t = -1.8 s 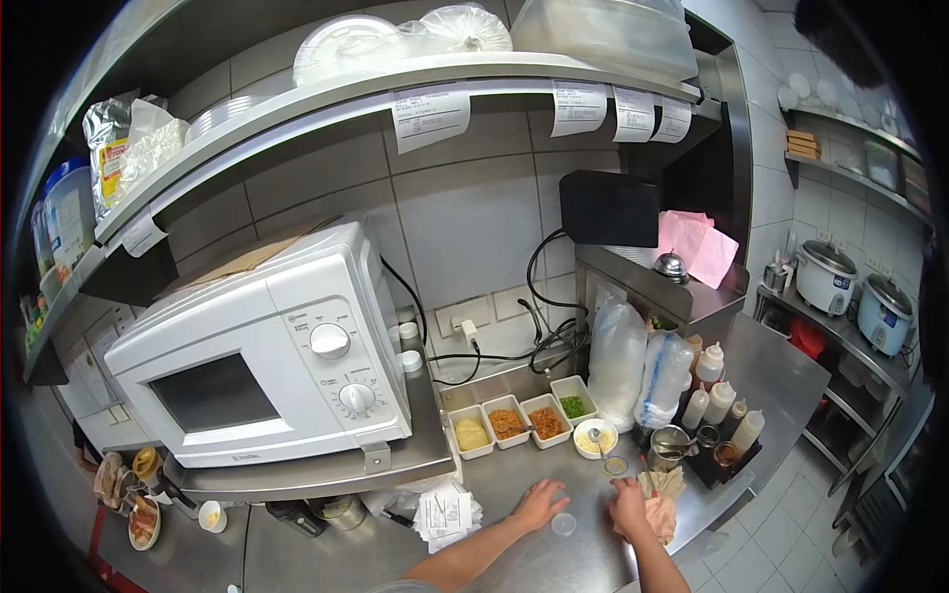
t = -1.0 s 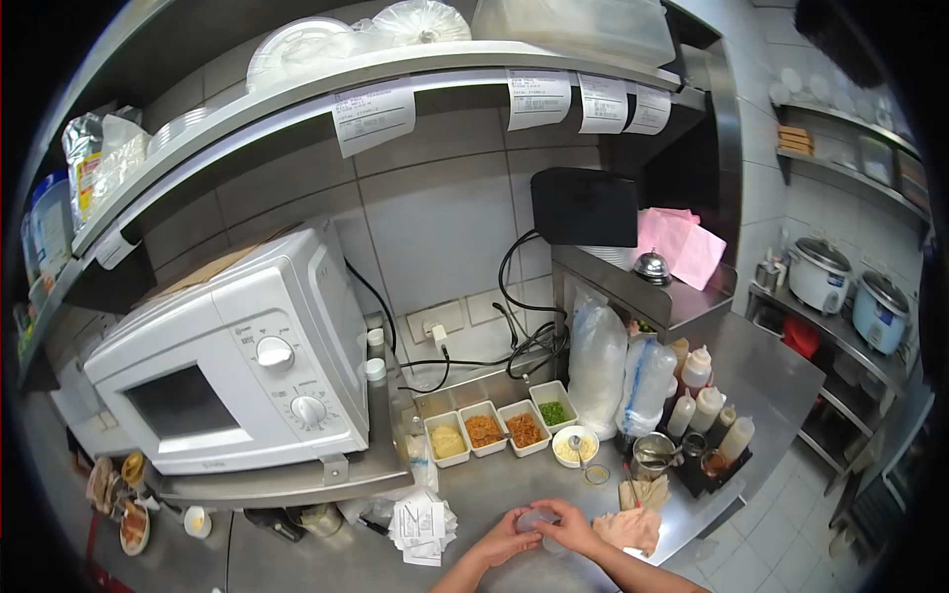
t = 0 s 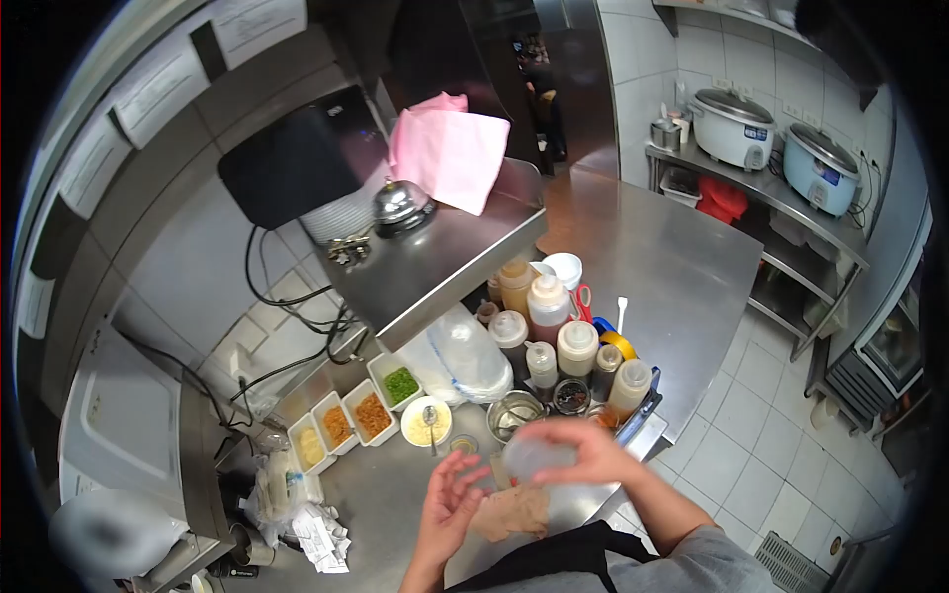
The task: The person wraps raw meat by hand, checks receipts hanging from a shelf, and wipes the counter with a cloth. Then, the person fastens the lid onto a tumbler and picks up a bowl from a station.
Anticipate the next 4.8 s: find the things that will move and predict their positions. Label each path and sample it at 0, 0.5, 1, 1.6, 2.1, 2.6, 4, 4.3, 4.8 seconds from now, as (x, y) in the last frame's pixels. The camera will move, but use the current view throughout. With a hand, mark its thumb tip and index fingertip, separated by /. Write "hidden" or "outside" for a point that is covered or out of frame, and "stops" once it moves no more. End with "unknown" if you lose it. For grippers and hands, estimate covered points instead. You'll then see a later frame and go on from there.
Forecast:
clear plastic lids: (537, 457) (635, 298) hidden hidden hidden hidden hidden hidden hidden
white marker with black tip: (621, 314) (621, 314) (631, 295) (643, 270) (595, 231) hidden (448, 199) stops
left hand: (479, 490)/(458, 449) (450, 469)/(444, 451) (466, 465)/(462, 450) (462, 495)/(461, 477) (439, 531)/(437, 511) (422, 551)/(417, 531) (458, 515)/(456, 498) (441, 537)/(440, 520) (350, 533)/(356, 520)
right hand: (536, 482)/(522, 435) (627, 300)/(638, 290) (603, 298)/(610, 287) (645, 276)/(644, 270) (620, 269)/(601, 223) (432, 195)/(429, 194) (622, 337)/(621, 315) (681, 373)/(686, 350) (585, 506)/(582, 492)

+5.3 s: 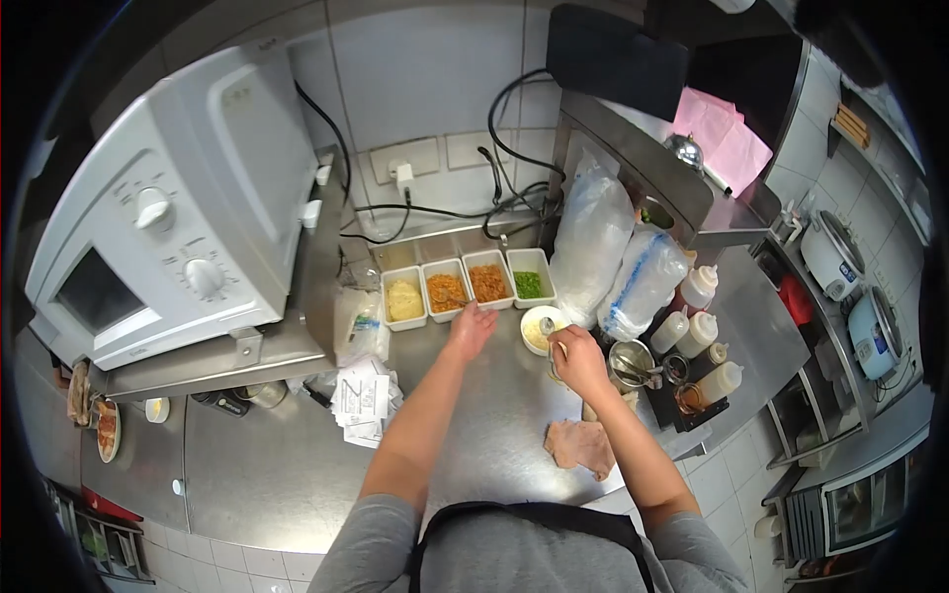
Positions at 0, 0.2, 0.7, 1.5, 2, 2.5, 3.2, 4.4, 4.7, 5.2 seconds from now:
thin yellow tape ring: (558, 356) (562, 370) (552, 370) (540, 384) (574, 395) (694, 302) hidden hidden hidden hidden
clear pen with red ends: (600, 405) (600, 405) (600, 405) (600, 405) (600, 405) (600, 405) hidden (598, 398) (554, 392) (576, 417)
left hand: (472, 299)/(480, 305) (487, 336)/(479, 325) (509, 387)/(494, 359) (555, 394)/(553, 389) (580, 389)/(585, 391) (613, 362)/(613, 350) (580, 401)/(573, 395) (601, 408)/(589, 402) (564, 414)/(558, 417) (569, 434)/(559, 431)
right hand: (556, 347)/(553, 341) (568, 380)/(568, 378) (562, 381)/(562, 374) (560, 394)/(562, 388) (622, 392)/(608, 391) (744, 294)/(730, 286) (664, 160)/(661, 152) (629, 418)/(629, 417) (629, 412)/(629, 409) (630, 407)/(633, 406)

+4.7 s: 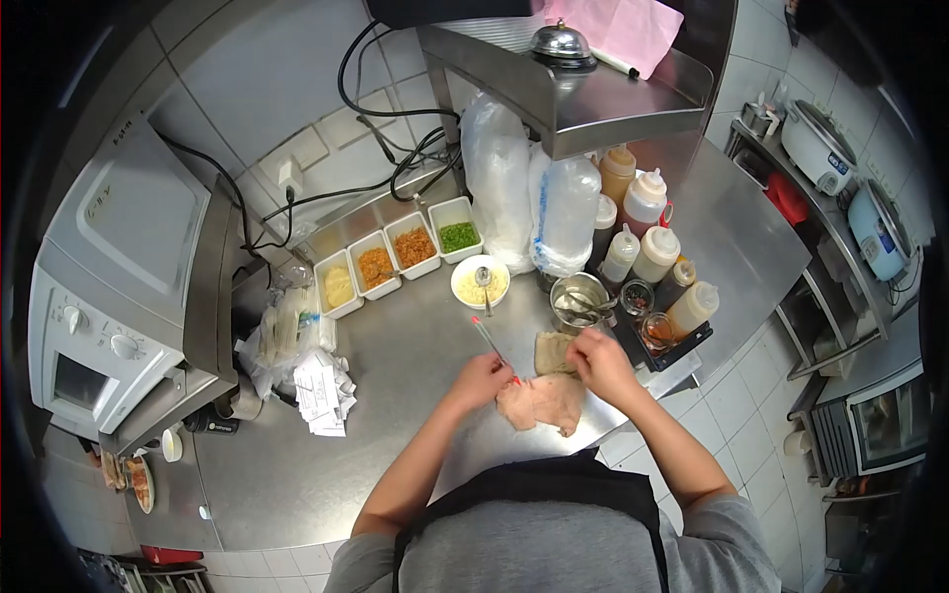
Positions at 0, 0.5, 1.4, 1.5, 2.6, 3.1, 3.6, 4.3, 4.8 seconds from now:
peach cloth: (543, 403) (543, 403) (507, 422) (497, 420) (408, 409) (438, 316) (524, 303) (573, 338) (608, 364)
olive-beige rag: (555, 353) (563, 358) (522, 449) (522, 442) (424, 398) (466, 325) (547, 330) (652, 450) (594, 426)
clear pen with red ends: (495, 348) (524, 371) (552, 380) (518, 367) (301, 427) (343, 397) (394, 389) (420, 393) (508, 358)
left hand: (509, 371)/(506, 374) (515, 393)/(506, 391) (521, 399)/(522, 384) (471, 391)/(471, 380) (327, 428)/(327, 428) (369, 406)/(366, 405) (419, 401)/(415, 400) (448, 411)/(444, 413) (496, 394)/(505, 377)
right hand: (576, 361)/(576, 358) (573, 357)/(576, 355) (519, 416)/(529, 405) (492, 393)/(507, 383) (391, 447)/(376, 413) (404, 337)/(420, 303) (486, 321)/(516, 291) (675, 432)/(683, 410) (594, 383)/(604, 353)

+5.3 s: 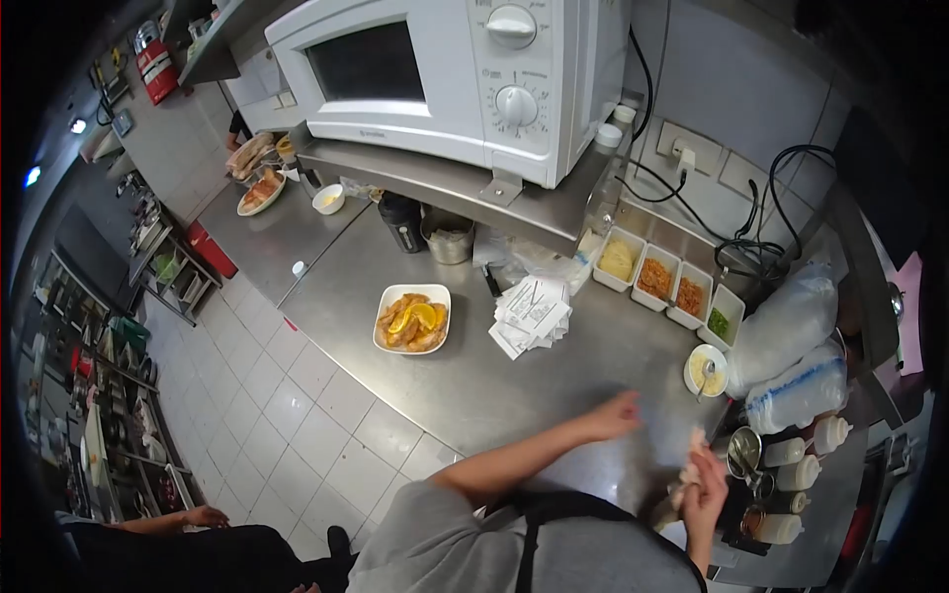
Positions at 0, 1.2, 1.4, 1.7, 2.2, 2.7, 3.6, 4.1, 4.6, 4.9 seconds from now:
peach cloth: (694, 460) (651, 455) stops
olive-beige rag: (667, 510) (670, 472) stops
white square bowl of food with orange slices: (412, 320) (596, 440) (758, 496) (847, 558) (822, 555) (841, 500) (889, 433) stops
white order receipt: hidden hidden hidden hidden hidden hidden (645, 269) (535, 315) (588, 346) (588, 346)
left hand: (638, 423)/(637, 394) (535, 457)/(541, 438) (670, 484)/(677, 463) (765, 532)/(770, 498) (710, 500)/(725, 481) (822, 408)/(825, 373) unknown
right hand: (697, 488)/(694, 457) (692, 454)/(665, 438) (768, 481)/(737, 460) (811, 566)/(808, 539) (797, 577)/(795, 565) (811, 527)/(803, 519) unknown

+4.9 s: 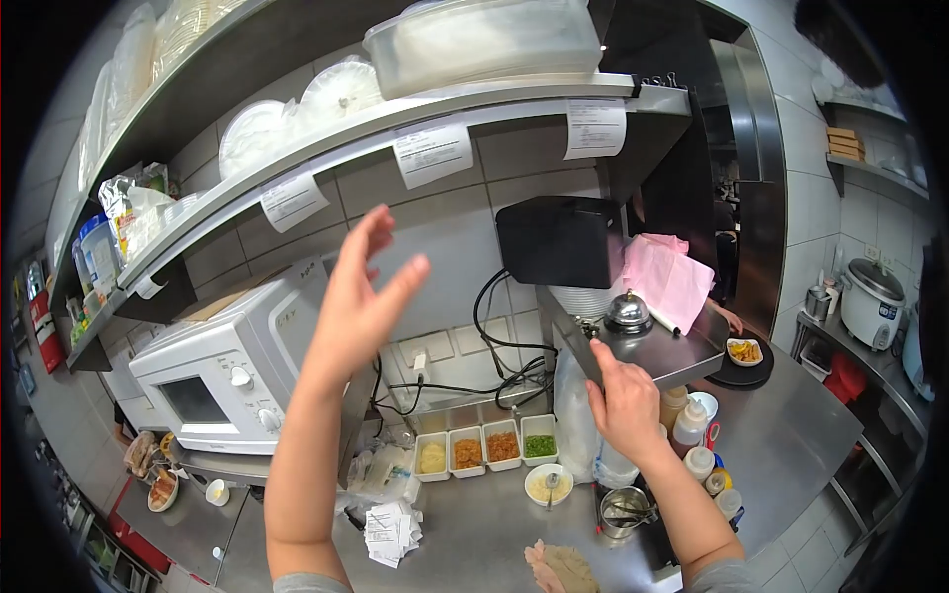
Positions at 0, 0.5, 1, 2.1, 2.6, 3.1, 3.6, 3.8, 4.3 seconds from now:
peach cloth: (543, 566) (543, 566) (543, 566) (543, 566) (543, 566) (545, 560) (537, 559) (519, 539) (675, 565)
white order receipt: (433, 153) (463, 150) (539, 132) (539, 132) (539, 132) (540, 131) hidden hidden hidden
left hand: (421, 263)/(388, 216) (437, 135)/(441, 151) (452, 152)/(444, 151) (394, 188)/(384, 148) (413, 176)/(397, 173) (532, 148)/(523, 153) (535, 468)/(541, 420) (513, 546)/(513, 510) (608, 572)/(600, 575)
right hand: (592, 386)/(599, 341) (596, 382)/(599, 343) (595, 385)/(598, 343) (596, 383)/(598, 343) (598, 408)/(606, 364) (541, 583)/(537, 561) (540, 545)/(538, 541) (532, 528)/(528, 526) (734, 561)/(748, 541)

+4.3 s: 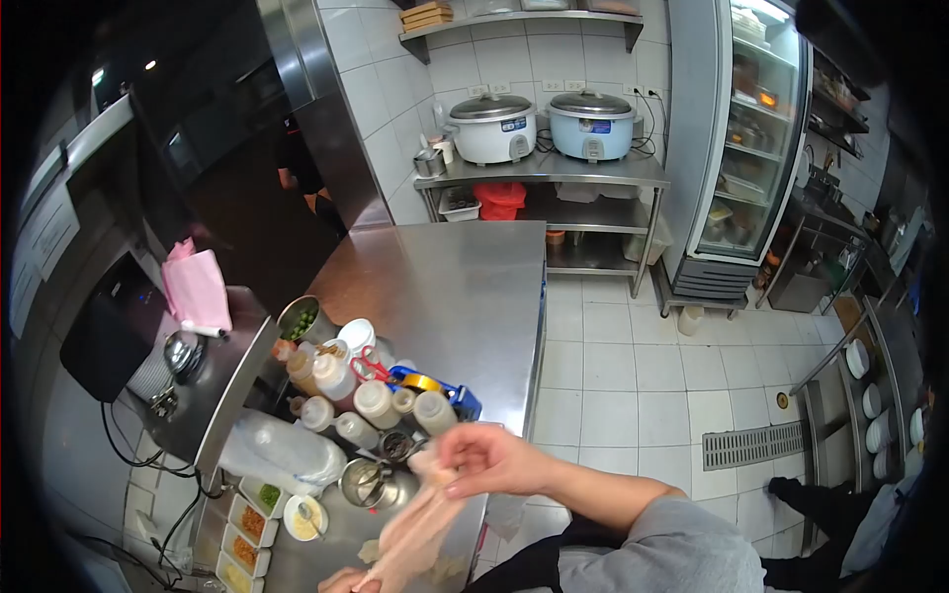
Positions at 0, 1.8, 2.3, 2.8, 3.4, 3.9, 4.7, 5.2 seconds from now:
peach cloth: (415, 526) hidden hidden hidden (470, 387) outside outside hidden
left hand: (374, 578)/(376, 583) (549, 211)/(542, 215) unknown
right hand: (452, 493)/(443, 467) (593, 148)/(595, 153) unknown

